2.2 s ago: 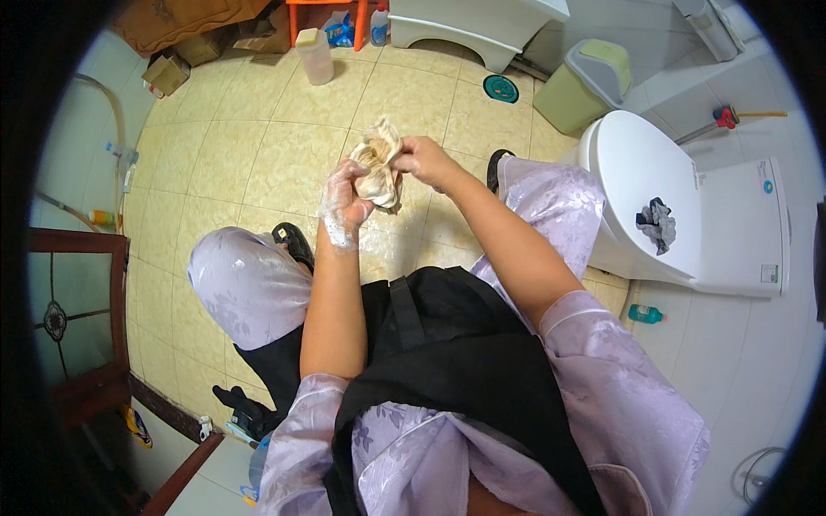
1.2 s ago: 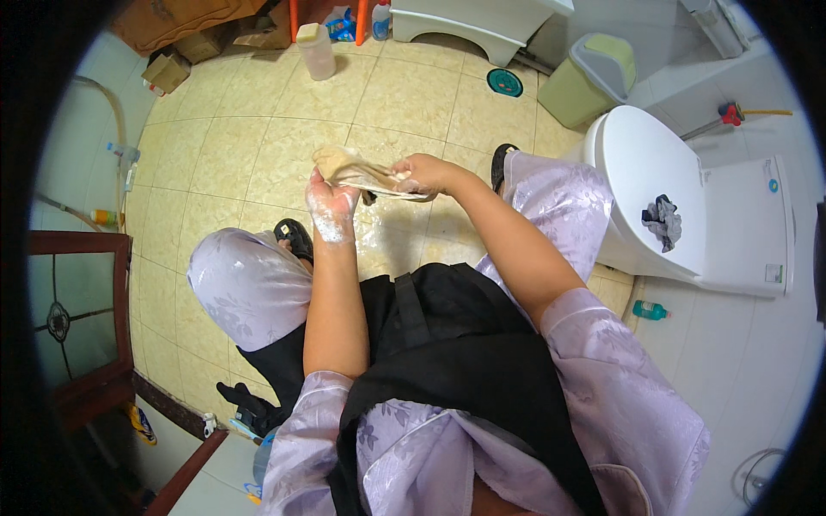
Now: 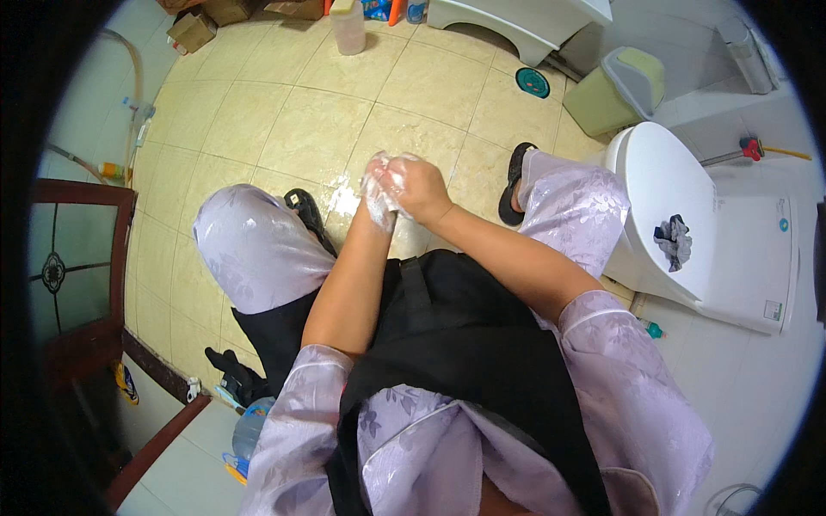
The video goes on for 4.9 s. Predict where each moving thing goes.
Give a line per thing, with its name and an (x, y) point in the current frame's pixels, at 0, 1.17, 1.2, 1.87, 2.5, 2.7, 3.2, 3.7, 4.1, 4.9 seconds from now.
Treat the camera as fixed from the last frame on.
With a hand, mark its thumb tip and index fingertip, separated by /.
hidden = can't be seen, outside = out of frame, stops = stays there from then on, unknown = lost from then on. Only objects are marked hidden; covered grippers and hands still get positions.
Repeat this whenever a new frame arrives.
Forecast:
beige cloth garment: (383, 178) (415, 145) (405, 145) (400, 162) (399, 189) (405, 163) (409, 193) (404, 188) (401, 165) (408, 191)
left hand: (395, 149)/(406, 150) (405, 150)/(400, 135) (403, 149)/(397, 134) (383, 140)/(402, 131) (382, 162)/(387, 159) (390, 155)/(394, 144) (404, 192)/(413, 174) (408, 202)/(402, 199) (403, 182)/(394, 152) (404, 193)/(402, 186)
right hand: (394, 158)/(403, 161) (491, 107)/(469, 116) (478, 115)/(455, 130) (404, 149)/(396, 165) (406, 199)/(408, 187) (406, 184)/(405, 183) (406, 206)/(417, 205) (425, 202)/(422, 194) (417, 173)/(417, 175) (420, 205)/(422, 207)

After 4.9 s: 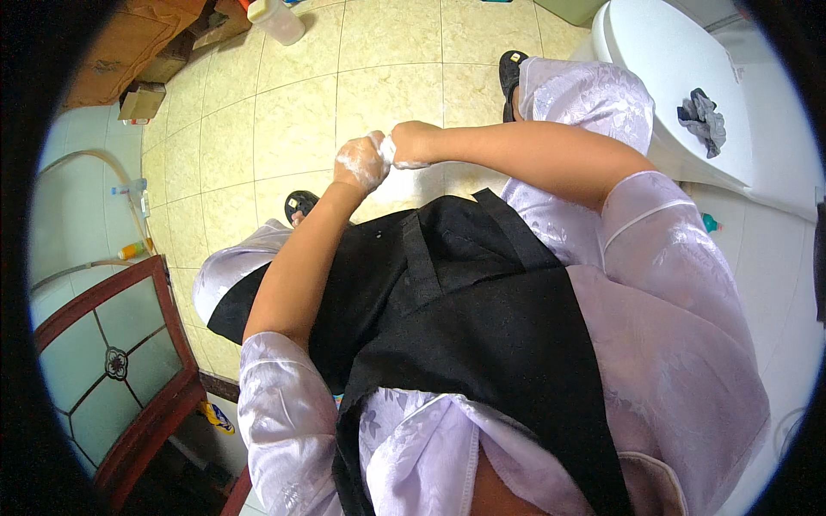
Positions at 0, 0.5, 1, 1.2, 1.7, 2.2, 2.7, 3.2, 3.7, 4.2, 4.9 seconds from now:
beige cloth garment: (386, 150) (381, 145) (412, 147) (412, 167) (390, 152) (383, 138) (354, 116) (327, 130) (366, 141) (357, 122) (278, 91)
left hand: (384, 153)/(380, 146) (389, 159)/(384, 143) (384, 144)/(382, 114) (387, 161)/(397, 128) (395, 156)/(383, 149) (394, 158)/(391, 154) (322, 102)/(353, 102) (288, 77)/(310, 108) (328, 114)/(347, 123) (330, 106)/(352, 107) (242, 92)/(268, 82)
right hand: (404, 159)/(407, 159) (399, 145)/(389, 131) (375, 159)/(380, 170) (383, 188)/(398, 179) (404, 165)/(407, 157) (407, 141)/(401, 133) (361, 126)/(363, 135) (341, 144)/(346, 147) (376, 163)/(381, 153) (385, 96)/(397, 66) unknown

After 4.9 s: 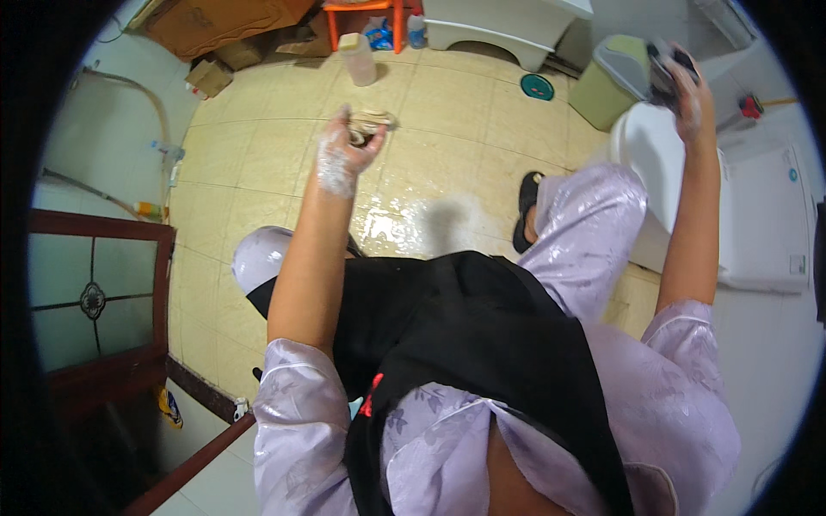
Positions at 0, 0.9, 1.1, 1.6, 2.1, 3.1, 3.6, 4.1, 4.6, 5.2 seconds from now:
beige cloth garment: (369, 124) (370, 155) (339, 131) (107, 137) hidden hidden hidden outside outside outside
gray and black socks bundle: (669, 75) (416, 138) (386, 145) outside hidden hidden hidden hidden hidden hidden
left hand: (340, 111)/(362, 113) (362, 145)/(371, 154) (335, 128)/(335, 130) (106, 128)/(116, 128) unknown
right hand: (662, 66)/(658, 55) (423, 133)/(424, 139) (397, 132)/(397, 138) outside unknown

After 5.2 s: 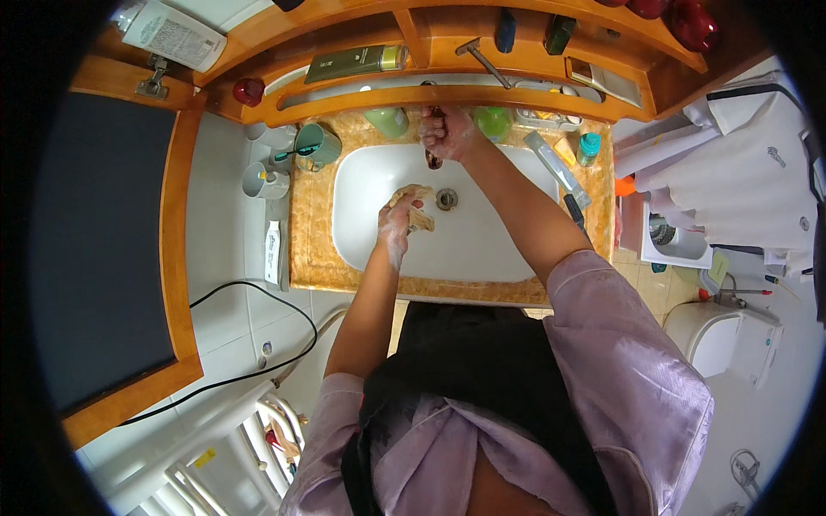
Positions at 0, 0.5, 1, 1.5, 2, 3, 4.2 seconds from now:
beige cloth garment: (413, 206) (426, 195) (428, 182) (429, 184) hidden hidden (434, 175)
left hand: (410, 193)/(415, 193) (422, 183)/(425, 181) (428, 175)/(429, 168) (413, 172)/(427, 171) (420, 167)/(434, 167) (422, 164)/(415, 164) (423, 163)/(429, 157)
right hand: (434, 95)/(432, 114) (431, 92)/(437, 107) (441, 125)/(439, 130) (445, 158)/(442, 152) (421, 172)/(425, 164) (416, 181)/(424, 171) (437, 145)/(431, 156)

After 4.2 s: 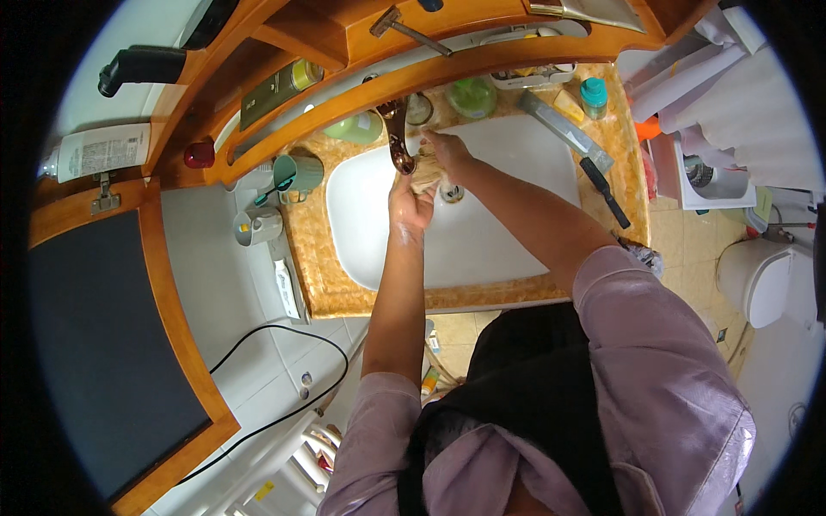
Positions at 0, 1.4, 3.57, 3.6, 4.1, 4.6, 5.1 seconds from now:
left hand: (406, 163)/(413, 154) (388, 175)/(389, 170) (394, 172)/(398, 164) (395, 176)/(398, 169) (400, 156)/(416, 151) (407, 171)/(421, 157) (407, 152)/(429, 146)
right hand: (419, 137)/(417, 150) (431, 151)/(438, 137) (404, 214)/(398, 204) (403, 215)/(397, 207) (426, 147)/(417, 156) (405, 167)/(415, 155) (408, 176)/(411, 170)

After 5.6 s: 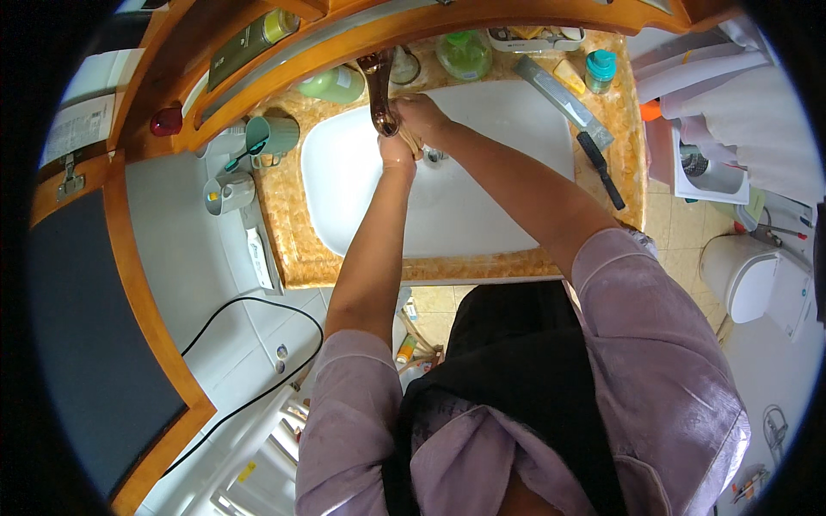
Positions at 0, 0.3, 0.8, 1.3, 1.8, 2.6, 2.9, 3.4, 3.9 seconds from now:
beige cloth garment: (409, 137) (406, 126) (407, 143) (387, 141) (407, 135) (401, 157) (385, 153) (409, 158) (413, 151)
left hand: (393, 115)/(408, 118) (401, 130)/(395, 130) (375, 135)/(375, 133) (348, 128)/(366, 131) (369, 138)/(366, 145) (366, 137)/(389, 117) (362, 143)/(389, 123) (364, 142)/(389, 121) (377, 140)/(403, 131)
right hand: (386, 113)/(389, 116) (397, 123)/(401, 120) (408, 111)/(397, 113) (405, 123)/(399, 117) (407, 120)/(406, 105) (395, 136)/(396, 136) (391, 166)/(387, 158) (411, 127)/(403, 124) (398, 146)/(399, 140)

